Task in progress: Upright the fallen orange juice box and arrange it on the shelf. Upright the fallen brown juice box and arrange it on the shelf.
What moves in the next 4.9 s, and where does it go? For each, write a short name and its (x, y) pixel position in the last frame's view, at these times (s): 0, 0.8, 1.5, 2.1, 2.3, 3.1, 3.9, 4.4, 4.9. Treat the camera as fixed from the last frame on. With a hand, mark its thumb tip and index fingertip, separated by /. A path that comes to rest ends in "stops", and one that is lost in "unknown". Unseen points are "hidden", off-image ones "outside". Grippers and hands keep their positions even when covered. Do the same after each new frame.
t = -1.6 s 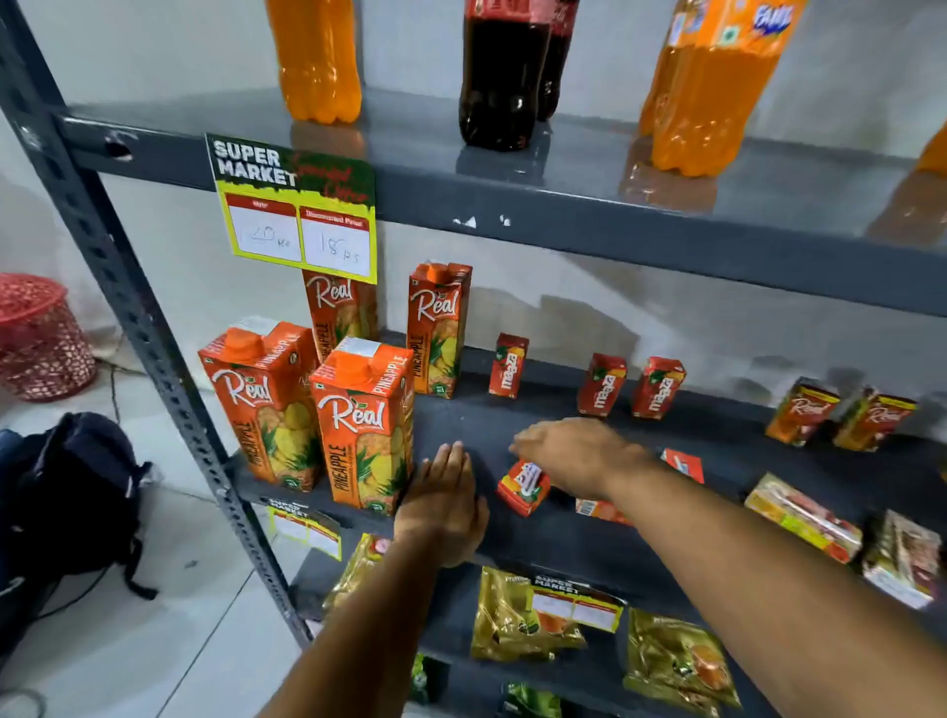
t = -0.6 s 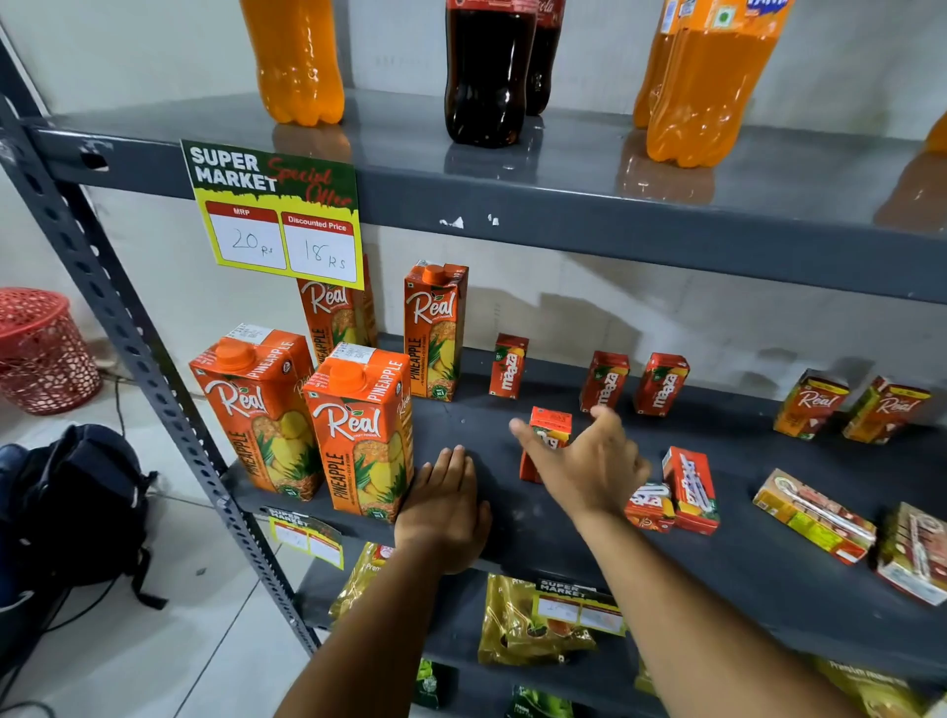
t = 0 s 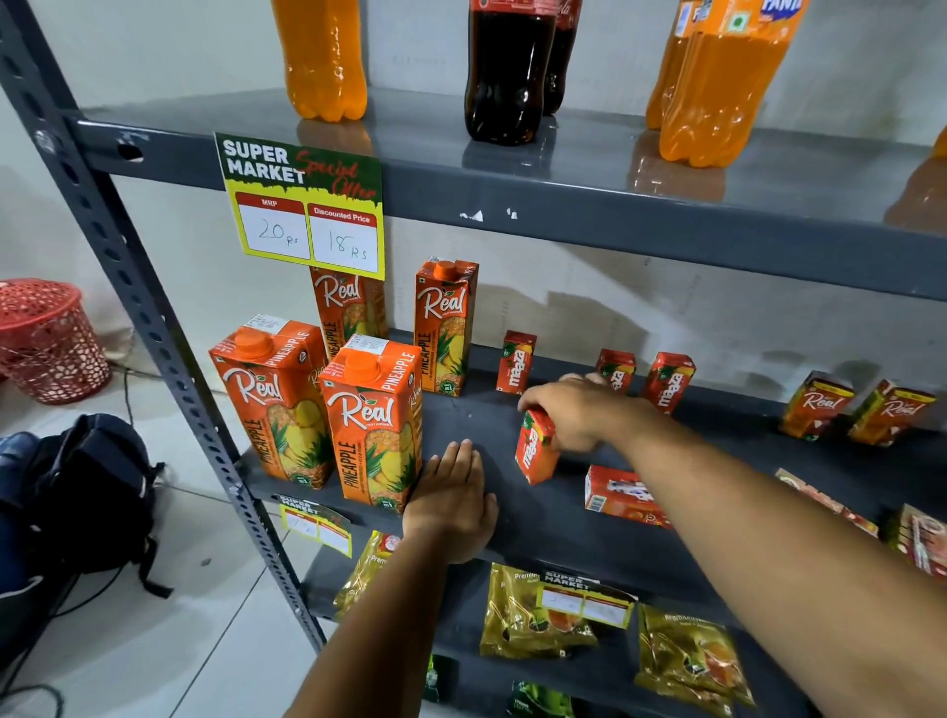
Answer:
orange Maaza juice box: (626, 496) (644, 499) (654, 466) (641, 467) (638, 465) (623, 459) stops
left hand: (492, 488)/(473, 441) (491, 488)/(475, 440) (492, 487)/(476, 440) (494, 488)/(477, 441) (493, 489)/(476, 441) (493, 487)/(476, 441) (492, 488)/(476, 443) (490, 489)/(473, 446) (804, 590)/(766, 531)
right hand: (549, 445)/(520, 404) (659, 537)/(647, 489) (648, 434)/(606, 422) (599, 428)/(645, 437) (603, 404)/(648, 422) (726, 491)/(720, 444) (717, 476)/(679, 432) (723, 420)/(749, 395) (898, 570)/(869, 511)

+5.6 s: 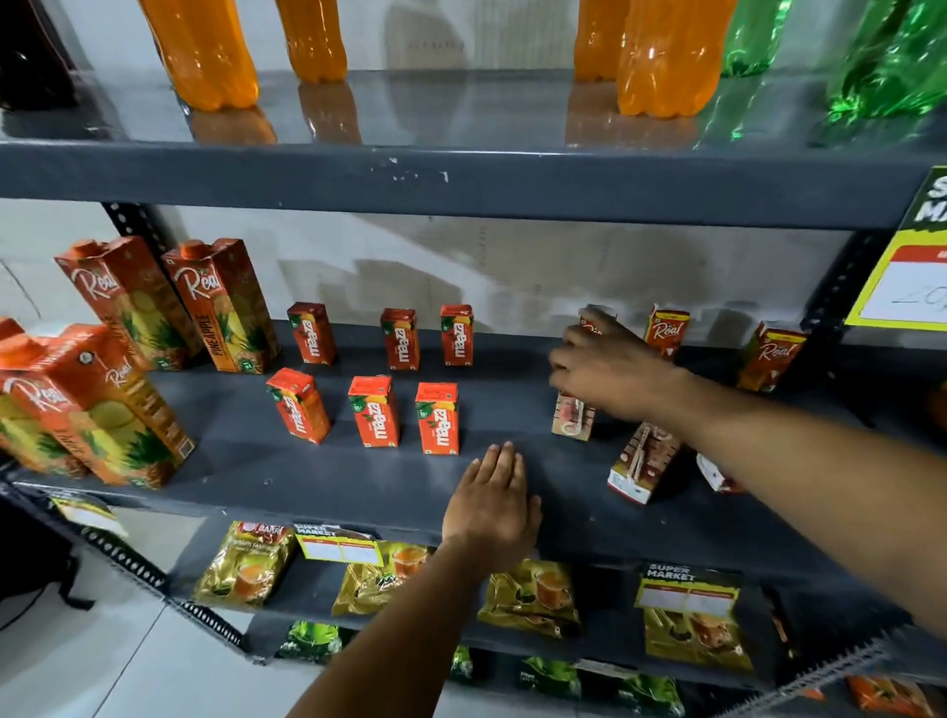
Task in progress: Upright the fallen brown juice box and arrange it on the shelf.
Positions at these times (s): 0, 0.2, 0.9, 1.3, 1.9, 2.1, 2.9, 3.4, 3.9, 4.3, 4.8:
small brown Real juice box: (644, 460) (644, 460) (644, 460) (644, 460) (651, 409) (653, 416) (644, 436) stops
small brown Real juice box: (718, 474) (718, 474) (718, 474) (718, 474) (718, 474) (718, 474) (718, 474) (740, 469) (769, 432) (767, 435) (755, 433)
right hand: (592, 390)/(566, 385) (597, 395)/(563, 393) (551, 399)/(589, 380) (610, 409)/(599, 384) (627, 420)/(675, 396) (625, 421)/(693, 401) (661, 413)/(618, 395) (767, 496)/(731, 457) (727, 446)/(784, 434) (743, 406)/(791, 394) (792, 422)/(742, 400)

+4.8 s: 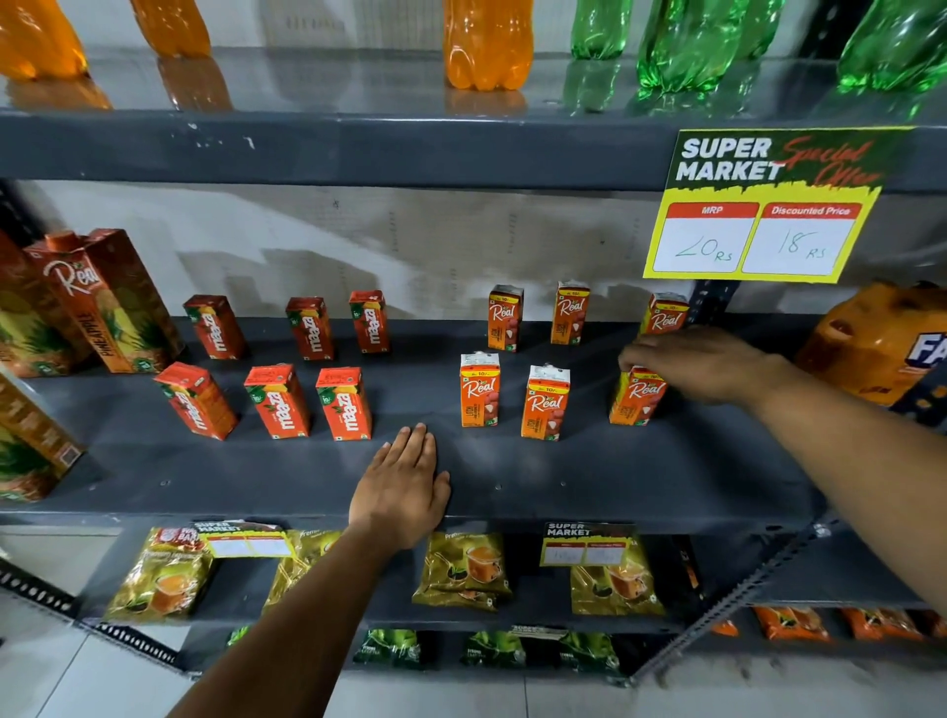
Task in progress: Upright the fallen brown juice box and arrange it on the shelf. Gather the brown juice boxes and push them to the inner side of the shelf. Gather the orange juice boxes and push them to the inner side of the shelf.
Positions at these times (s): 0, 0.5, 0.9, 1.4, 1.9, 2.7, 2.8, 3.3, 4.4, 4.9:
orange Maaza juice box: (195, 401) (195, 401) (195, 401) (195, 401) (195, 401) (195, 401) (195, 401) (195, 401) (222, 415) (207, 456)
orange Maaza juice box: (278, 401) (278, 401) (278, 401) (278, 401) (278, 401) (278, 401) (278, 401) (278, 401) (270, 419) (260, 457)
orange Maaza juice box: (345, 404) (345, 404) (345, 404) (345, 404) (345, 404) (345, 404) (345, 404) (345, 404) (329, 421) (324, 456)
small brown Real juice box: (479, 389) (479, 389) (495, 400) (507, 402) (558, 446) (563, 453) (564, 462) stops
small brown Real juice box: (545, 403) (545, 403) (545, 403) (549, 405) (604, 448) (609, 455) (612, 465) stops
small brown Real juice box: (638, 394) (639, 386) (614, 400) (589, 406) (650, 445) (661, 453) (664, 459) (664, 459) hidden hidden
left hand: (444, 465)/(428, 426) (472, 449)/(426, 388) (498, 431)/(494, 392) (524, 441)/(519, 402) (583, 491)/(565, 447) (594, 506)/(557, 430) (596, 509)/(544, 410) (297, 458)/(216, 407) (255, 451)/(260, 416) (233, 504)/(238, 454)
right hand: (670, 381)/(627, 364) (664, 422)/(658, 340) (610, 420)/(607, 386) (558, 446)/(571, 412) (615, 495)/(617, 457) (624, 511)/(621, 432) (643, 518)/(658, 396) (537, 578)/(543, 538) (257, 464)/(283, 416) (267, 507)/(280, 449)

